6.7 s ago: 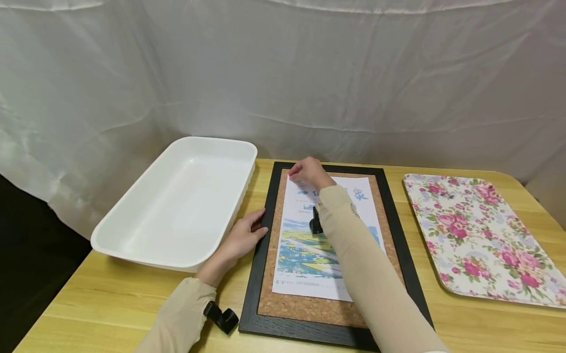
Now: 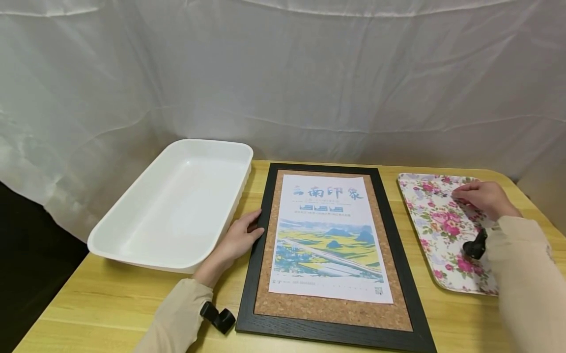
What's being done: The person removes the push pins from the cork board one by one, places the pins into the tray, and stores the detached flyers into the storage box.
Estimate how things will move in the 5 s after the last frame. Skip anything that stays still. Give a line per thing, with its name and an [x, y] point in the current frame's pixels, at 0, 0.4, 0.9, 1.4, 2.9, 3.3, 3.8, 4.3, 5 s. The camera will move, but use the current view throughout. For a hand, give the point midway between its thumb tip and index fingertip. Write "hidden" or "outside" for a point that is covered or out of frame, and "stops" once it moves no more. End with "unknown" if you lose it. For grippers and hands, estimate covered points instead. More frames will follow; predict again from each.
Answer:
landscape flyer: [327, 234] [327, 234] [327, 234] [327, 234] [327, 234] [326, 234] [329, 233] [328, 225] [327, 212]
right hand: [455, 194] [455, 194] [456, 192] [458, 178] [365, 178] [363, 179] [362, 178] [366, 171] [366, 161]

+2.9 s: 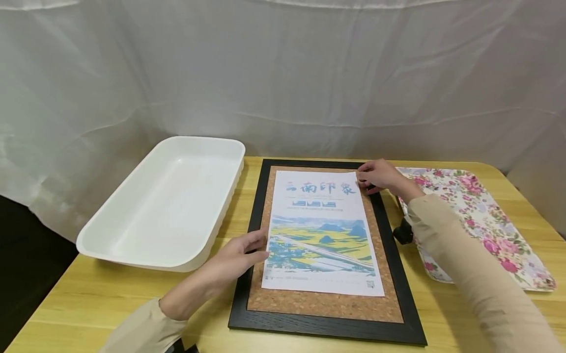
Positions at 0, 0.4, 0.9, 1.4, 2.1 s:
landscape flyer: [320, 228] [319, 229] [323, 228] [322, 221] [321, 208]
right hand: [358, 173] [355, 174] [354, 174] [358, 166] [359, 157]

